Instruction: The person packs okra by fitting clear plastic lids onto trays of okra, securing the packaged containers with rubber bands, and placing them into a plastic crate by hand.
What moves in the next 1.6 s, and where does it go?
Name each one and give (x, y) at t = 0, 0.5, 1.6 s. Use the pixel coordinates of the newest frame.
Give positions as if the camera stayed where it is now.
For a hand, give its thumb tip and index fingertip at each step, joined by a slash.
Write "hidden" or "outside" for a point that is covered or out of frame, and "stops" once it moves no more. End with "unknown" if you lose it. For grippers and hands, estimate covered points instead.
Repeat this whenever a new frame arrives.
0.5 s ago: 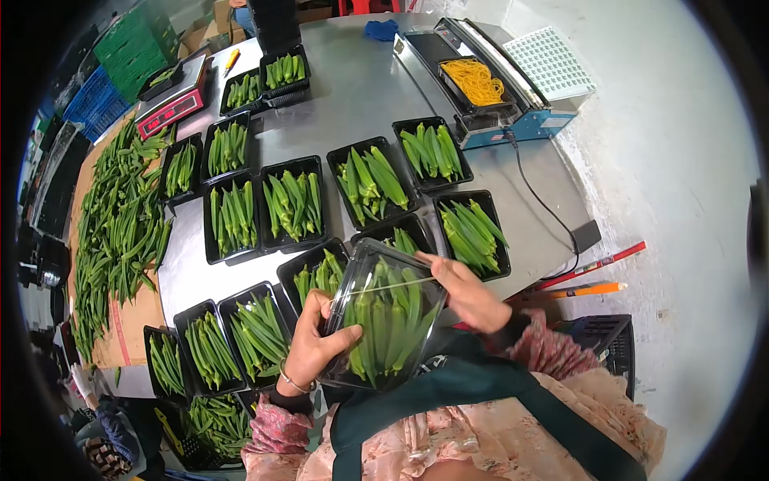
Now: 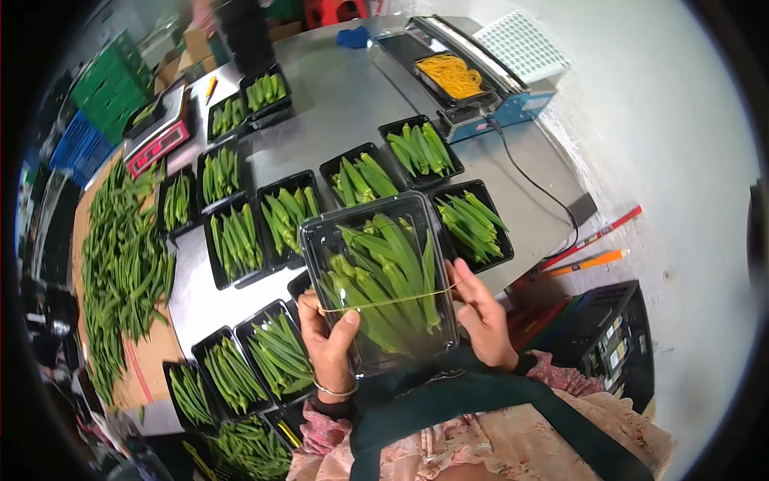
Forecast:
lidded okra tray with rubber band: (380, 284) (518, 309) (620, 378)
left hand: (350, 312)/(328, 306) (480, 327)/(452, 299) (571, 352)/(569, 348)
right hand: (456, 313)/(464, 265) (562, 349)/(545, 313) (617, 390)/(618, 388)

